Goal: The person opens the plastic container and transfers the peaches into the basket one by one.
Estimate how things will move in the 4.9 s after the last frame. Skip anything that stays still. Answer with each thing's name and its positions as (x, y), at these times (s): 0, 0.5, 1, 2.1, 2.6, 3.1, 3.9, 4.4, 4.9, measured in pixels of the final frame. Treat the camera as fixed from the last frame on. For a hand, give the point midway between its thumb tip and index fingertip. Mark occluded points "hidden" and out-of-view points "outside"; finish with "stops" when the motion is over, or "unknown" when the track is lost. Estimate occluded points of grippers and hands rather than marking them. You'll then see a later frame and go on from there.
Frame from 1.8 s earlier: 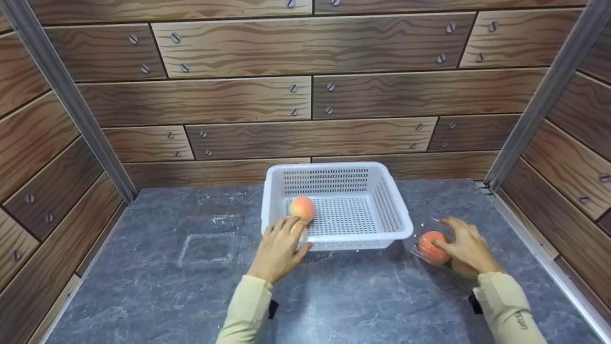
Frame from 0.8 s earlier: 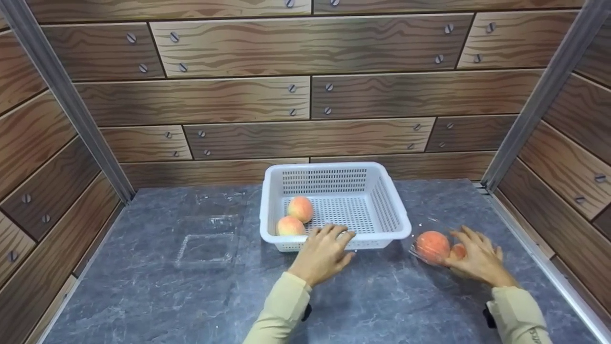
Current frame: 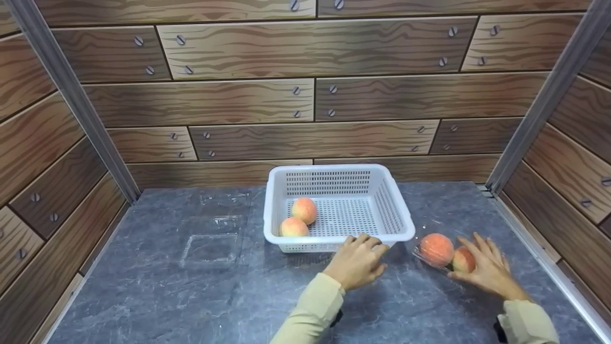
left hand: (393, 258) (404, 265) (412, 266) (421, 269) (423, 269) (436, 263) (435, 257) (435, 252) (443, 248)
right hand: (457, 259) (461, 262) (464, 265) (467, 266) (466, 265) (466, 265) (466, 266) (466, 264) (471, 264)

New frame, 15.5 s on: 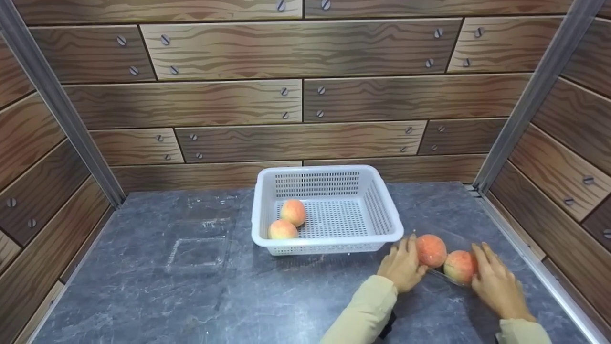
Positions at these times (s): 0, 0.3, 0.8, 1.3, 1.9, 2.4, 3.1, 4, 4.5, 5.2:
left hand: (423, 251) (420, 254) (418, 258) (418, 271) (417, 274) (417, 275) (405, 264) (357, 238) (322, 232) (295, 227)
right hand: (478, 262) (483, 256) (486, 256) (490, 251) (496, 245) (495, 244) (482, 248) (467, 244) (464, 241) (460, 244)

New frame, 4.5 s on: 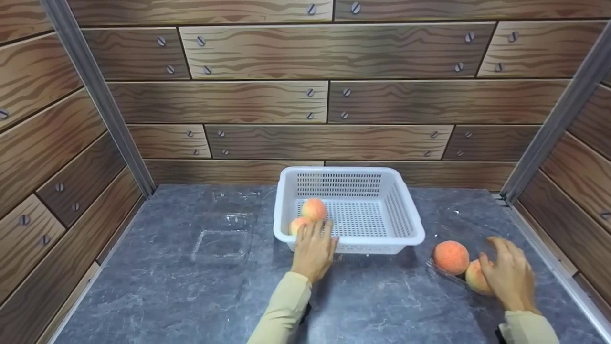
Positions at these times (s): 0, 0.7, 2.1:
left hand: (342, 231) (315, 225) (309, 223)
right hand: (488, 250) (484, 252) (479, 267)

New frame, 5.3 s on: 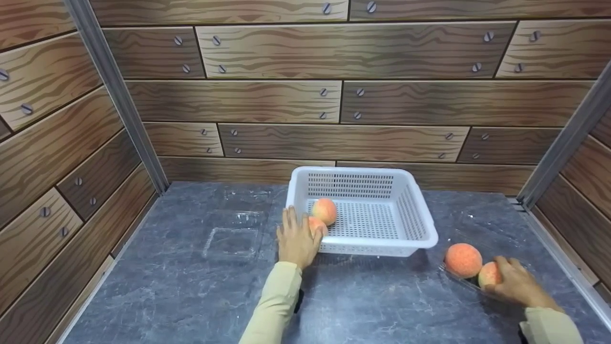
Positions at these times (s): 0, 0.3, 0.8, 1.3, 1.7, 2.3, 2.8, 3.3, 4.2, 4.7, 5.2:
yellow-orange peach: hidden (496, 273) (499, 265) (501, 262) (499, 257) (494, 245) (489, 237) (476, 230) (461, 229) (453, 223) (449, 221)

